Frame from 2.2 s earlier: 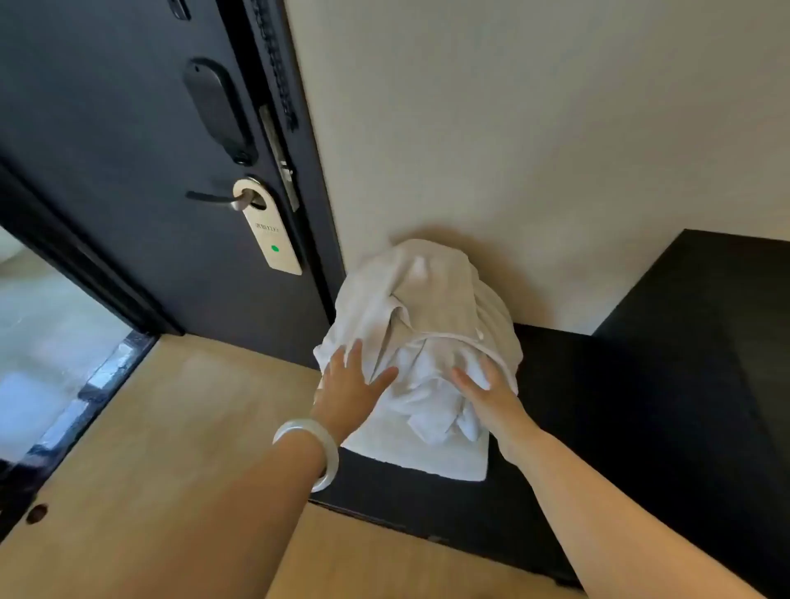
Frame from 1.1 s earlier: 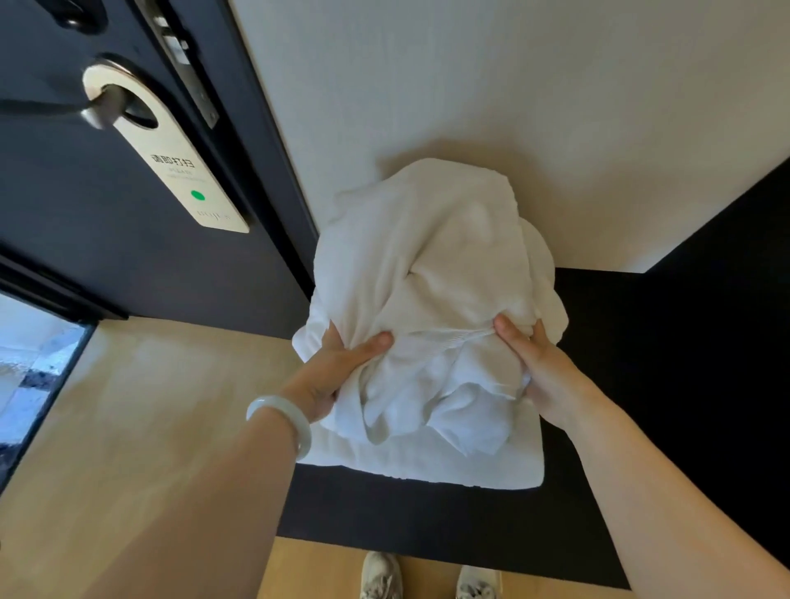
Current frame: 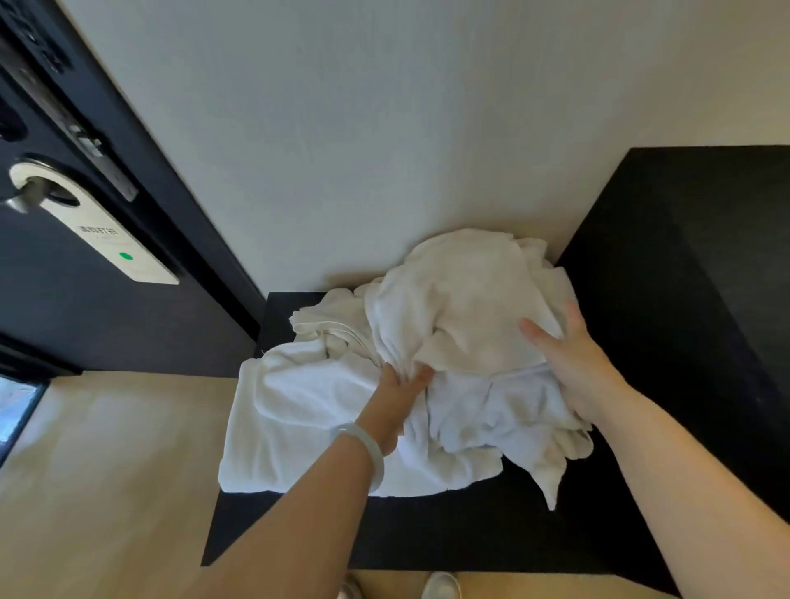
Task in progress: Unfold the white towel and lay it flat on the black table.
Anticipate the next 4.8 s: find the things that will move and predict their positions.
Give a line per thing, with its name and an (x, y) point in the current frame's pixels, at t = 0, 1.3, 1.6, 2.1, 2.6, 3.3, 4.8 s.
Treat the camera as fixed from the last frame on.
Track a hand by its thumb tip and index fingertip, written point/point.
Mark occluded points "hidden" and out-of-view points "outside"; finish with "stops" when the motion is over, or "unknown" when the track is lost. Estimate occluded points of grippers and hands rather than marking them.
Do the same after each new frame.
large white towel: (469, 309) (508, 289) (508, 289) (508, 289) (508, 289) (500, 287) outside
small white towel: (333, 319) (381, 155) (345, 228) (354, 292) (378, 284) stops
crumpled white towel: (506, 426) (485, 421) stops
left hand: (438, 361)/(415, 356) (378, 159)/(358, 136) (389, 271)/(371, 234) (359, 318)/(347, 284) (479, 352)/(462, 298) (411, 343)/(413, 351) outside
right hand: (518, 318)/(562, 295) (455, 239)/(488, 202) (388, 249)/(393, 189) (380, 315)/(380, 287) (469, 320)/(491, 276) (560, 303)/(554, 270) unknown

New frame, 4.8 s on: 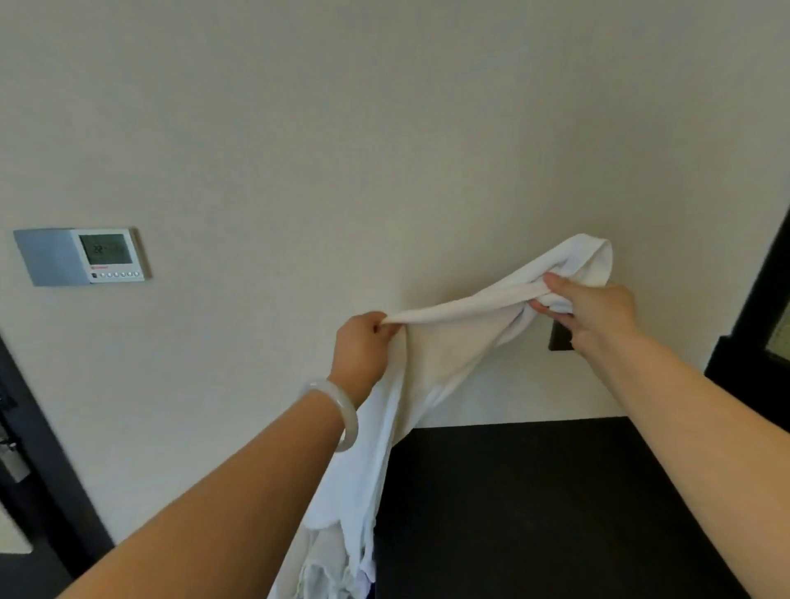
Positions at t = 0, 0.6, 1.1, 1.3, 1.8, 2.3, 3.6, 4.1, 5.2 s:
large white towel: (413, 364) (543, 459) (476, 463) (474, 466) (529, 415) (500, 480) (499, 502) (535, 512) (519, 492)
left hand: (391, 323)/(386, 345) (561, 398)/(543, 391) (457, 490)/(462, 456) (470, 484)/(460, 479) (576, 313)/(580, 334) (511, 442)/(488, 427) (554, 455)/(551, 448) (629, 445)/(635, 453) (580, 533)/(575, 524)
right hand: (543, 276)/(554, 281) (605, 392)/(596, 383) (576, 438)/(586, 437) (569, 446)/(583, 450) (571, 376)/(566, 373) (582, 425)/(578, 421) (588, 479)/(602, 478) (649, 445)/(656, 447) (722, 355)/(701, 357)

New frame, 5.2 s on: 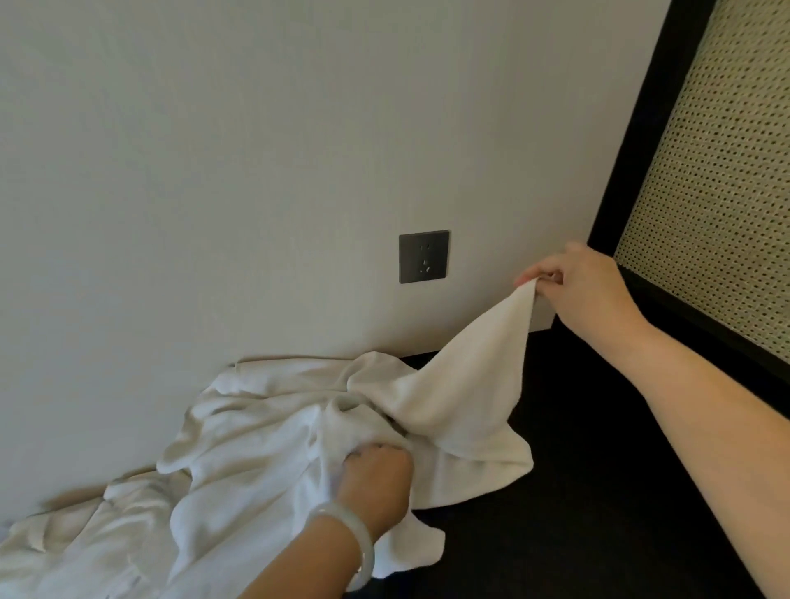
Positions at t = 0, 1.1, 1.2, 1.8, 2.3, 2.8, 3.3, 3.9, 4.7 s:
large white towel: (339, 445) (456, 386) (448, 419) (415, 422) (465, 441) (467, 450) (492, 451) (471, 435) (466, 461)
left hand: (401, 475)/(401, 465) (444, 282)/(495, 278) (438, 309)/(483, 302) (514, 466)/(514, 445) (505, 358)/(483, 366) (554, 395)/(547, 399) (651, 394)/(638, 380) (570, 409)/(576, 394) (480, 430)/(470, 425)
right hand: (536, 275)/(514, 280) (519, 270)/(515, 263) (513, 317)/(505, 314) (635, 338)/(620, 332) outside (782, 402)/(770, 390) outside/(772, 388) outside outside

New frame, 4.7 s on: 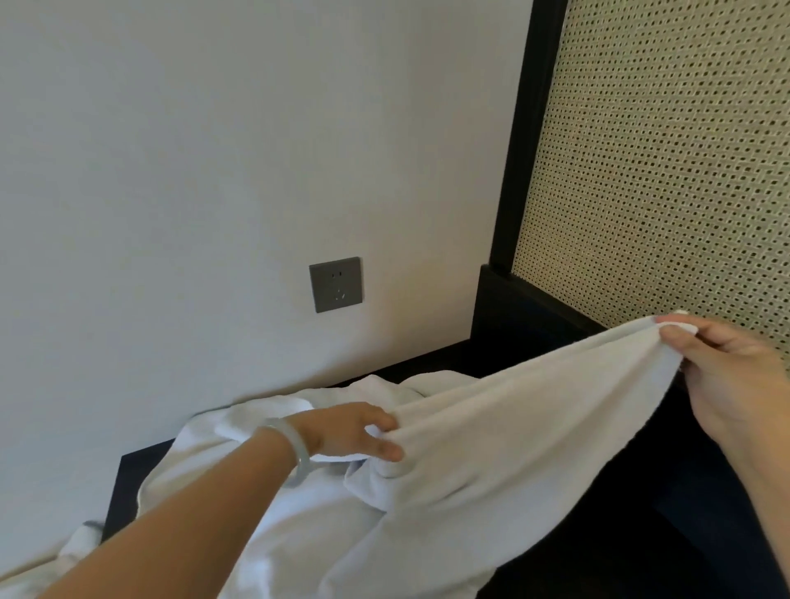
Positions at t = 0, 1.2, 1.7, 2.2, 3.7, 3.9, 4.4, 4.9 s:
large white towel: (389, 488) (315, 403) (312, 389) (349, 435) (341, 431) (337, 429) (339, 423) (294, 306)
left hand: (401, 454)/(393, 449) (211, 382)/(250, 363) (214, 302)/(179, 339) (281, 454)/(276, 449) (215, 476)/(199, 474) (212, 446)/(239, 414) (241, 450)/(232, 442) (108, 155)/(89, 172)
right hand: (663, 331)/(657, 321) (437, 139)/(430, 126) (462, 179)/(468, 171) (455, 184)/(456, 174) (445, 212)/(443, 208) (449, 210)/(448, 203) (468, 221)/(467, 213) (480, 157)/(488, 141)

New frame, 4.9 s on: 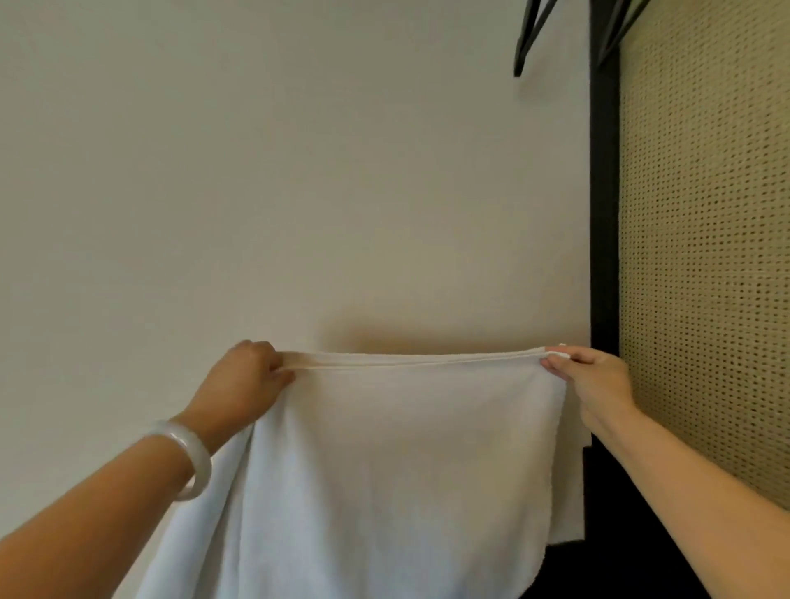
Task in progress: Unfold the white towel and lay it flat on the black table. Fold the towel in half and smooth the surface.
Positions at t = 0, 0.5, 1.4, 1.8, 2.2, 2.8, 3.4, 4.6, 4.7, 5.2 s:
large white towel: (383, 482) (392, 360) (394, 407) (376, 338) (397, 395) (382, 589) outside outside outside outside
left hand: (290, 369)/(278, 378) (250, 224)/(225, 231) (259, 322)/(258, 316) (212, 182)/(197, 142) (270, 278)/(262, 286) outside outside outside outside outside
right hand: (543, 359)/(549, 347) (557, 230)/(574, 204) (539, 254)/(549, 240) (597, 156)/(600, 132) (535, 253)/(531, 249) (601, 499)/(597, 491) outside outside outside outside

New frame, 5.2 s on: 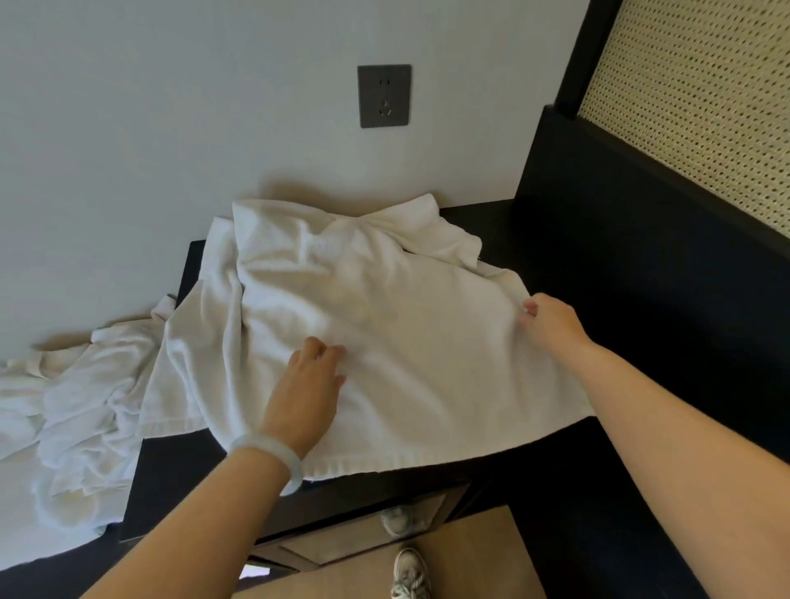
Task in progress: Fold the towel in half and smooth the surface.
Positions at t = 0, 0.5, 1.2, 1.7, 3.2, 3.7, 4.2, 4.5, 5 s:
large white towel: (358, 340) (365, 334) (368, 333) (374, 339) (380, 325) (382, 321) (384, 321) (380, 319) (376, 322)
left hand: (344, 372)/(342, 346) (334, 346)/(335, 353) (427, 446)/(423, 419) (408, 439)/(416, 442) (400, 347)/(388, 317) stops
right hand: (519, 313)/(522, 311) (524, 310)/(531, 313) (563, 344)/(568, 354) (580, 362)/(588, 378) (480, 265)/(491, 266) (482, 296)/(492, 296) (474, 304)/(468, 306) (481, 274)/(471, 277) (504, 259)/(508, 257)

